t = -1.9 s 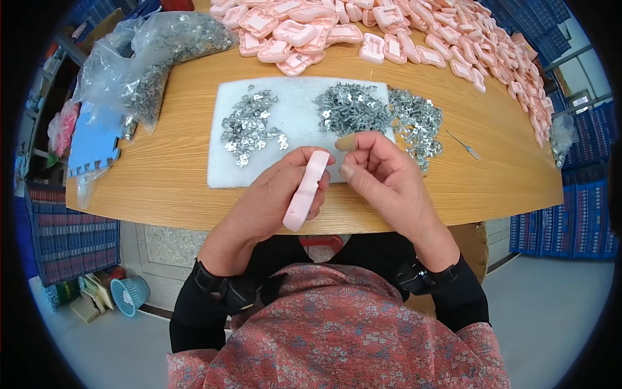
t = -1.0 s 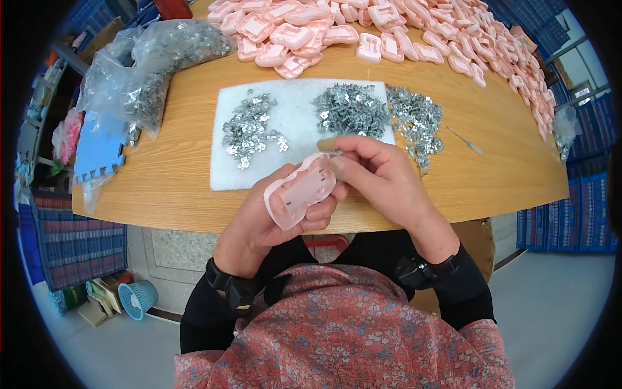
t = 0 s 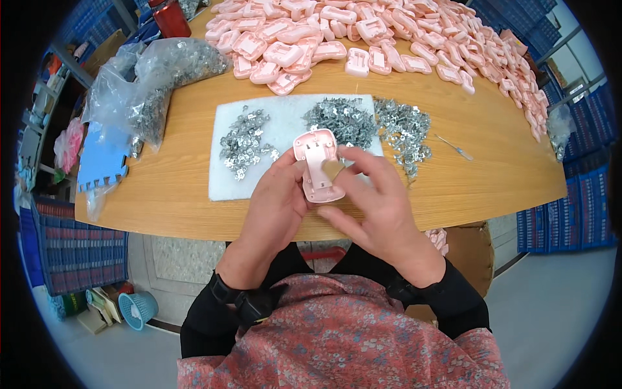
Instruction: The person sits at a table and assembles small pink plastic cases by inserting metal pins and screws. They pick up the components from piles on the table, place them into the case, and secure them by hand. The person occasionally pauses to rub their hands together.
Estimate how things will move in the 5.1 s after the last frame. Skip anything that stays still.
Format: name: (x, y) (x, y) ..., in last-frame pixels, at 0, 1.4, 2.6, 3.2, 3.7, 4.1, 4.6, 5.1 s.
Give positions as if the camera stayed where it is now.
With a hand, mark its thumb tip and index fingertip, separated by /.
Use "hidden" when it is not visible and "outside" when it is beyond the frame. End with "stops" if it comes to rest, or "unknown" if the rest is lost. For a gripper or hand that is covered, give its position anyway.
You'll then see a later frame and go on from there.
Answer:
pink plastic case: (319, 165) (335, 195) hidden hidden hidden hidden hidden hidden
left hand: (304, 158)/(321, 139) (333, 177)/(336, 164) (300, 106)/(297, 104) (273, 90)/(264, 90) (294, 95)/(289, 88) (328, 146)/(356, 118) (329, 157)/(349, 140) (335, 162)/(365, 139)
right hand: (334, 197)/(339, 167) (353, 205)/(349, 175) (429, 209)/(431, 205) (427, 192)/(427, 188) (385, 186)/(384, 161) (311, 166)/(262, 92) (302, 159)/(258, 102) (308, 153)/(265, 101)

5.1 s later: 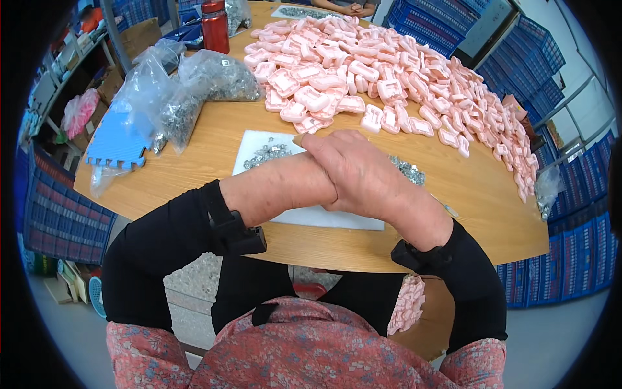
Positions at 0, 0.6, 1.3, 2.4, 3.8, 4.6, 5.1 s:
left hand: (343, 203)/(372, 187) (352, 202)/(377, 188) (351, 195)/(370, 182) (352, 191)/(375, 175) (342, 183)/(359, 168) (351, 189)/(369, 175) (347, 174)/(360, 162)
right hand: (325, 190)/(303, 141) (326, 202)/(303, 147) (317, 207)/(285, 154) (316, 197)/(288, 135) (322, 187)/(298, 129) (326, 187)/(302, 123) (307, 191)/(269, 122)

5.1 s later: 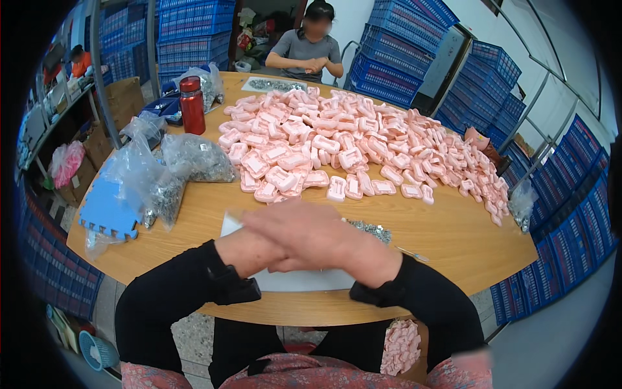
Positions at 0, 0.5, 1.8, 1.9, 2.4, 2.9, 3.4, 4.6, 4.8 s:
pink plastic case: (284, 197) (284, 197) (284, 197) (284, 197) (284, 197) (290, 209) (290, 205) (316, 259) (306, 261)
left hand: (313, 246)/(323, 234) (303, 252)/(315, 241) (276, 190)/(277, 187) (275, 191)/(276, 188) (278, 196)/(276, 192) (280, 199)/(281, 197) (275, 199)/(273, 192) (305, 268)/(298, 244) (307, 256)/(300, 243)
right hand: (281, 264)/(244, 212) (282, 259)/(258, 210) (379, 264)/(380, 252) (380, 268)/(381, 256) (376, 289)/(380, 278) (366, 295)/(369, 284) (359, 300)/(361, 288) (321, 265)/(332, 232) (312, 248)/(315, 225)

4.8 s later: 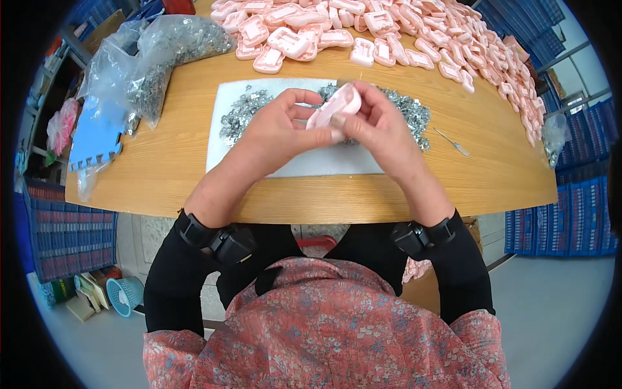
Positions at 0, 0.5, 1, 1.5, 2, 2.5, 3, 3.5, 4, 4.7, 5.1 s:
pink plastic case: (332, 112) (338, 102) (347, 139) (350, 141) (304, 157) (305, 166) (308, 152) (297, 153) (287, 155) (274, 178) (279, 171)
left hand: (331, 127)/(321, 111) (285, 100)/(310, 110) (306, 110)/(342, 119) (300, 126)/(332, 126) (287, 127)/(325, 117) (289, 135)/(323, 128) (302, 120)/(330, 119) (332, 118)/(347, 110) (270, 122)/(297, 115) (256, 146)/(286, 137) (283, 152)/(288, 132)
right hand: (337, 115)/(341, 87) (336, 118)/(341, 77) (365, 162)/(358, 105) (359, 168)/(367, 122) (370, 177)/(373, 153) (361, 183)/(364, 168) (350, 181)/(342, 111) (310, 204)/(270, 149) outside (325, 123)/(313, 112) (329, 126)/(322, 111)

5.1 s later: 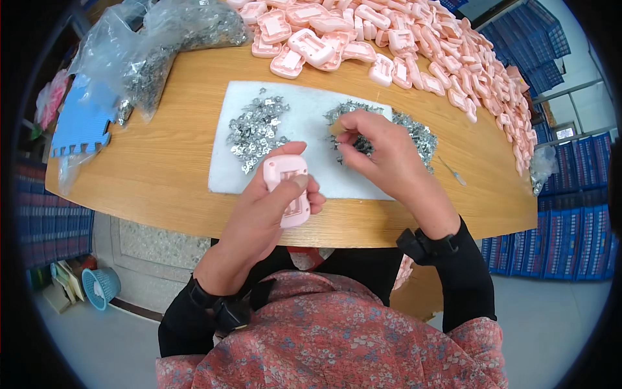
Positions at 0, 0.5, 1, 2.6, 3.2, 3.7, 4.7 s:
pink plastic case: (289, 190) (307, 182) (323, 191) (349, 184) (337, 224) (336, 210) (340, 214)
small metal contact piece: (337, 142) (342, 181) (354, 195) (376, 198) (383, 228) (353, 192) (348, 200)
left hand: (301, 175)/(303, 149) (336, 180)/(320, 139) (346, 196)/(341, 151) (311, 148)/(344, 132) (343, 191)/(368, 186) (333, 173)/(362, 179) (334, 184)/(348, 181)
right hand: (348, 149)/(344, 133) (350, 188)/(349, 168) (360, 195)/(359, 175) (379, 195)/(386, 157) (387, 225)/(382, 176) (359, 195)/(371, 172) (355, 194)/(355, 176)

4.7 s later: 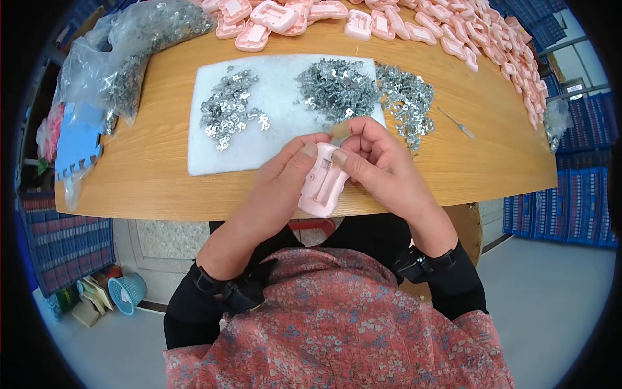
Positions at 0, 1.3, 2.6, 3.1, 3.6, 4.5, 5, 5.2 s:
pink plastic case: (324, 180) (301, 180) (300, 164) (304, 184) (294, 163) (296, 163) (293, 168) (294, 173)
left hand: (311, 148)/(332, 143) (307, 155)/(334, 164) (291, 152)/(302, 133) (298, 169)/(308, 146) (282, 154)/(296, 121) (285, 159)/(296, 123) (285, 162)/(295, 126) (283, 169)/(294, 131)
right hand: (336, 155)/(335, 136) (334, 162)/(333, 139) (395, 27)/(390, 21) (400, 159)/(399, 165) (426, 167)/(418, 176) (422, 166)/(414, 174) (420, 169)/(413, 178) (420, 174)/(413, 183)

